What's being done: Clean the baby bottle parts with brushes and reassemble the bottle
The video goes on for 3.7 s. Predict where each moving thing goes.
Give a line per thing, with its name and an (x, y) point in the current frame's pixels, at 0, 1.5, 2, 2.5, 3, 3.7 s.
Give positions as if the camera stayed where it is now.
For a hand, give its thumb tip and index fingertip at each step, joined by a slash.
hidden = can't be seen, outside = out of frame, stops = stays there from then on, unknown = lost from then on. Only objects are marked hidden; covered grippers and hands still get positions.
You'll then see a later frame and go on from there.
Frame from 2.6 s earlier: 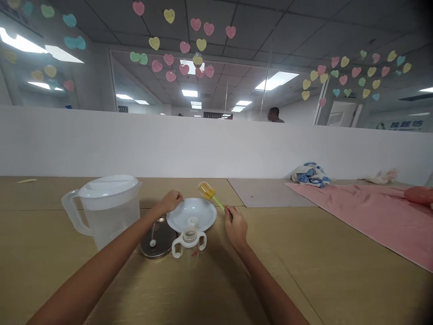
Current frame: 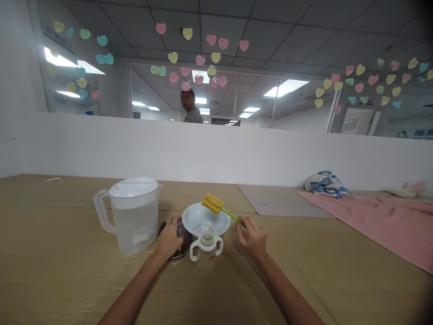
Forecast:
clear dome bottle cap: (180, 231) (172, 223) (172, 223) (172, 223) (172, 223) hidden
white screw collar ring: (206, 227) (206, 227) (206, 227) (206, 227) (207, 217) (177, 228)
left hand: (180, 233)/(182, 219) (203, 216)/(203, 212) (181, 235)/(182, 232) (189, 221)/(191, 221) (207, 220)/(207, 219) (179, 229)/(178, 223)

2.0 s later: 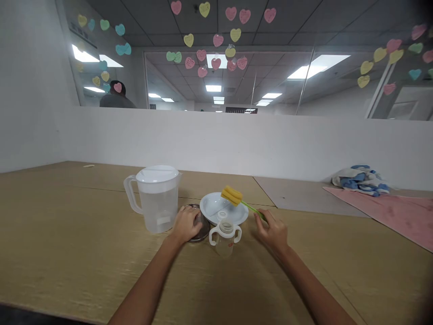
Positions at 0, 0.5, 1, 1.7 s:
white screw collar ring: (223, 215) (223, 215) (225, 207) (196, 215)
left hand: (199, 221)/(200, 219) (207, 209)/(209, 210) (226, 210)/(225, 209) (198, 216)/(196, 210)

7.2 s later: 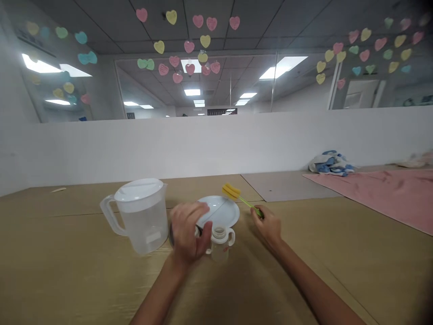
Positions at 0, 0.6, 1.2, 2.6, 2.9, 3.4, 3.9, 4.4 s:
yellow sponge brush with green handle: (240, 199) (244, 198) (231, 213) (247, 214) (250, 226) (247, 213) stops
clear baby bottle with white handles: (220, 245) (220, 244) (190, 214) (226, 244) stops
right hand: (254, 209)/(254, 208) (255, 209)/(253, 209) (249, 221)/(246, 218) (252, 223)/(255, 228) (252, 224)/(257, 233) (221, 206)/(218, 203) (221, 214)/(221, 215) (221, 212)/(221, 213)

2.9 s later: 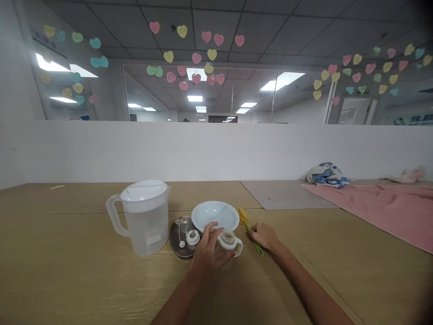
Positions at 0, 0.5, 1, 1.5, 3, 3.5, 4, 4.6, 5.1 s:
yellow sponge brush with green handle: (250, 230) (247, 217) stops
clear silicone nipple: hidden hidden hidden (194, 217) (211, 220) stops
thin wire straw brush: (219, 213) (219, 213) (223, 208) (225, 208) hidden (222, 194) (221, 200) stops
left hand: (232, 251)/(225, 230) (191, 224)/(192, 221) (186, 233)/(184, 240) (182, 225)/(183, 220) (213, 225)/(215, 226) stops
right hand: (250, 230)/(255, 239) (221, 211)/(218, 208) (220, 218)/(220, 219) (221, 216)/(221, 218) unknown

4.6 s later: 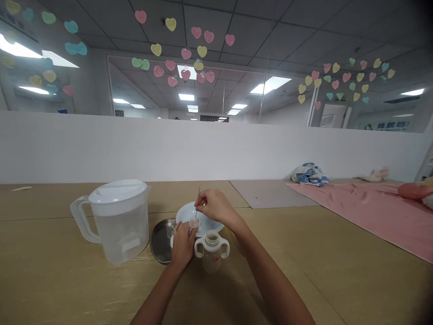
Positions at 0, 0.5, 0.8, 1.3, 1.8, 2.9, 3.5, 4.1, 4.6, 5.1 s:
thin wire straw brush: (198, 201) (201, 200) (199, 208) hidden hidden hidden hidden hidden (207, 210) (214, 206)
right hand: (201, 207)/(197, 208) (206, 202)/(200, 204) (203, 212)/(199, 214) (186, 198)/(197, 220) (185, 205)/(197, 226) (191, 220)/(194, 224) (186, 220)/(199, 228) (199, 206)/(209, 212) (212, 198)/(223, 203) (214, 198)/(218, 207)

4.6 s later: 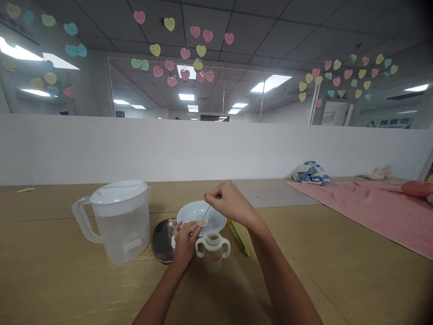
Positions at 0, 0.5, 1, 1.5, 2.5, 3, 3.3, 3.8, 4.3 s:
white screw collar ring: (174, 242) (174, 242) (174, 242) (174, 242) (174, 241) (175, 243) (174, 237) (169, 232) (171, 233)
clear silicone nipple: (202, 223) (200, 217) (198, 212) (196, 206) (199, 203) (200, 209) (200, 205) (209, 227) hidden
thin wire straw brush: (207, 210) (214, 206) (211, 216) (199, 227) stops
left hand: (200, 226)/(204, 227) (200, 225)/(204, 228) (200, 225)/(205, 227) (194, 224)/(194, 218) (172, 240)/(177, 231) (172, 239)/(177, 231) (171, 233)/(174, 225) (163, 231)/(165, 222) (163, 236)/(163, 227)
right hand: (211, 198)/(222, 202) (214, 198)/(218, 206) (213, 215)/(211, 208) (193, 215)/(192, 210) (199, 207)/(200, 212) (199, 218)/(204, 220) (200, 216)/(201, 218) (212, 241)/(207, 228) (169, 249)/(163, 233)

